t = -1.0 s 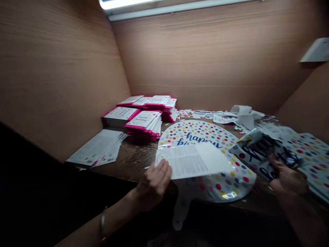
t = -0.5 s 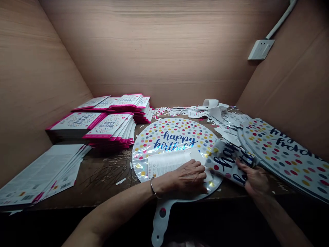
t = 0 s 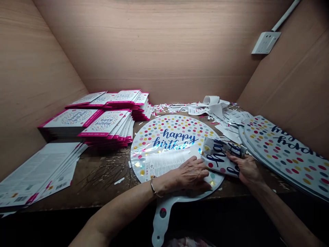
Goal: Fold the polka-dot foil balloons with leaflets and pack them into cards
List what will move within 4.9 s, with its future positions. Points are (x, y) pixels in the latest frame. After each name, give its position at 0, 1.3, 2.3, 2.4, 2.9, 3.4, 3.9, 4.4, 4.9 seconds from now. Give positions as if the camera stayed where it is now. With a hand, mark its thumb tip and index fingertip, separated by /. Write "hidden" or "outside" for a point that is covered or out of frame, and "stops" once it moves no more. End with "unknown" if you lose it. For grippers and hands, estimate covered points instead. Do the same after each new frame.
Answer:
folded polka-dot foil balloon: hidden (221, 157) (222, 158) (221, 158) (223, 158) (222, 159) (221, 159) (216, 162) (210, 163)
left hand: (212, 190)/(201, 178) (211, 190)/(202, 180) (209, 189)/(204, 180) (206, 187)/(202, 180) (208, 184)/(202, 178) (207, 185)/(199, 179) (207, 185)/(199, 179) (211, 187)/(203, 176) (207, 184)/(205, 180)

